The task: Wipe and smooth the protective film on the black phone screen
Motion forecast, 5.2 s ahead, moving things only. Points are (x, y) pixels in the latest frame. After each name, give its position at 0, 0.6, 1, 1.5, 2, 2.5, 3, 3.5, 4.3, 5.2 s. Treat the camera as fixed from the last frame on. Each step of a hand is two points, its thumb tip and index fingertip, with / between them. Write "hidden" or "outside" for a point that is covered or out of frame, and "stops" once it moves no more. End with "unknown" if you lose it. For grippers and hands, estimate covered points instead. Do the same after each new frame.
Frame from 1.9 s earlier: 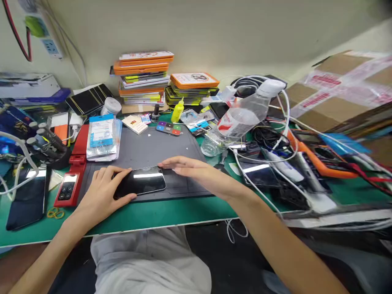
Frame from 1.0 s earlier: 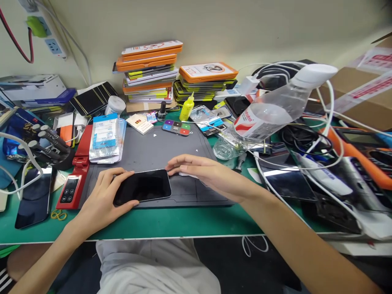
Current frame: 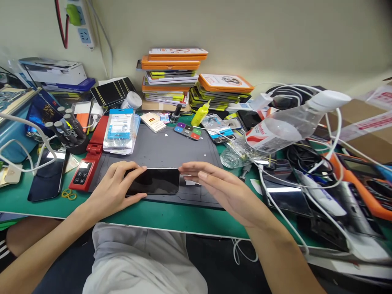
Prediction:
right hand: (199, 171)/(184, 168) (197, 171)/(185, 166) (181, 180)/(177, 163) (172, 188)/(171, 166) (172, 188)/(171, 166) (175, 187)/(172, 165) (177, 187)/(173, 165) (174, 188)/(171, 166) stops

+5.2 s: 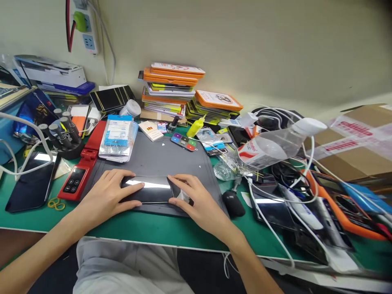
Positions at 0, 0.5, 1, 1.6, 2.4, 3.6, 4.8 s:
white wiping cloth: (184, 196) (184, 196) (184, 196) (184, 196) (184, 196) (150, 189) (168, 186)
left hand: (137, 200)/(141, 185) (138, 200)/(143, 184) (139, 199)/(144, 184) (140, 199)/(146, 184) (136, 202)/(143, 186) (135, 201)/(131, 174) (130, 195)/(129, 170)
right hand: (172, 196)/(167, 177) (173, 198)/(169, 178) (175, 199)/(171, 177) (174, 197)/(172, 177) (171, 200)/(168, 180) (156, 199)/(146, 191) (169, 194)/(163, 184)

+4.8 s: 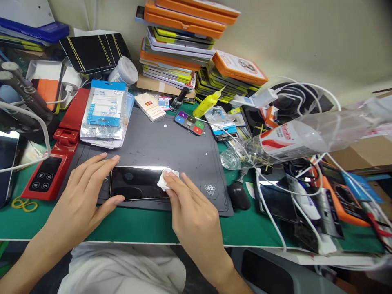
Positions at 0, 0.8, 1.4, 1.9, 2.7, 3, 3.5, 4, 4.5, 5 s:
white wiping cloth: (168, 180) (172, 191) (136, 201) (152, 198) (143, 197) (120, 194) (115, 204) (130, 179) (168, 194) (123, 198)
left hand: (119, 194)/(118, 162) (101, 182)/(111, 163) (93, 180)/(106, 159) (93, 181)/(108, 162) (91, 182)/(108, 163) (90, 183)/(106, 164) (86, 186)/(106, 163) (94, 183)/(109, 164) (107, 185)/(122, 168) (95, 183)/(119, 166)
right hand: (169, 191)/(163, 179) (175, 201)/(170, 190) (140, 218)/(133, 204) (153, 213)/(146, 202) (142, 209)/(132, 198) (127, 212)/(113, 202) (121, 214)/(109, 206) (138, 198)/(126, 185) (174, 207)/(166, 195) (133, 218)/(123, 206)

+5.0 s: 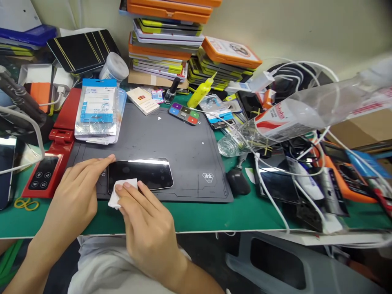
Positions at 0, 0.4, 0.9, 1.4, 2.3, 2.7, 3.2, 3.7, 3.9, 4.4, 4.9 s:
white wiping cloth: (121, 192) (147, 189) (166, 176) (160, 170) (179, 178) (178, 178) (178, 178) (179, 179) (181, 177) (126, 182) (126, 178)
left hand: (92, 179)/(114, 161) (102, 179)/(114, 161) (121, 185)/(112, 160) (121, 190)/(115, 161) (123, 194)/(113, 165) (118, 195)/(111, 165) (121, 198)/(113, 167) (120, 197)/(112, 166) (120, 195)/(112, 165) (117, 189)/(112, 166) (118, 192)/(113, 165)
right hand: (131, 209)/(120, 198) (153, 206)/(144, 192) (173, 190)/(165, 178) (149, 192)/(158, 167) (179, 181)/(176, 175) (179, 182)/(175, 175) (179, 183)/(175, 176) (180, 182)/(178, 177) (183, 180)/(183, 176) (139, 200)/(122, 187) (138, 197)/(122, 182)

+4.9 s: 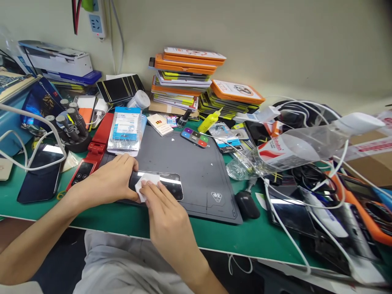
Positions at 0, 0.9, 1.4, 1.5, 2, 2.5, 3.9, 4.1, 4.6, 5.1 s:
white wiping cloth: (146, 185) (135, 188) (136, 193) (138, 181) (137, 177) (136, 179) (182, 193) (173, 196) (207, 196) (203, 197)
left hand: (137, 196)/(135, 173) (133, 195)/(132, 169) (122, 200)/(133, 171) (115, 196)/(128, 167) (110, 192)/(124, 165) (110, 191)/(125, 165) (139, 195)/(144, 174) (139, 196)/(145, 176) (136, 192)/(149, 179) (135, 193)/(149, 178)
right hand: (155, 202)/(143, 187) (148, 207)/(132, 194) (148, 209)/(132, 192) (151, 200)/(135, 183) (144, 196)/(135, 180) (139, 199)/(132, 183) (188, 207)/(181, 199) (173, 209)/(166, 202) (214, 207)/(214, 198) (209, 206)/(208, 198)

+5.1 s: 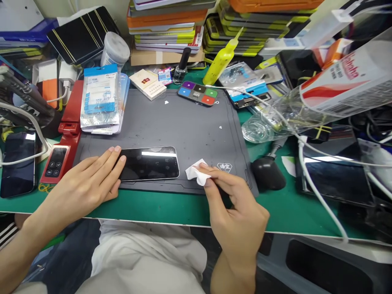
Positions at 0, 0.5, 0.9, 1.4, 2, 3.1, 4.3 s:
white wiping cloth: (198, 172) (197, 171) (196, 171) (196, 170) (195, 170) (219, 153) (219, 153)
right hand: (206, 181)/(204, 173) (204, 182)/(201, 173) (206, 181)/(201, 174) (204, 181)/(201, 172) (205, 181)/(200, 174) (170, 173)/(176, 142) (173, 170)/(179, 144)

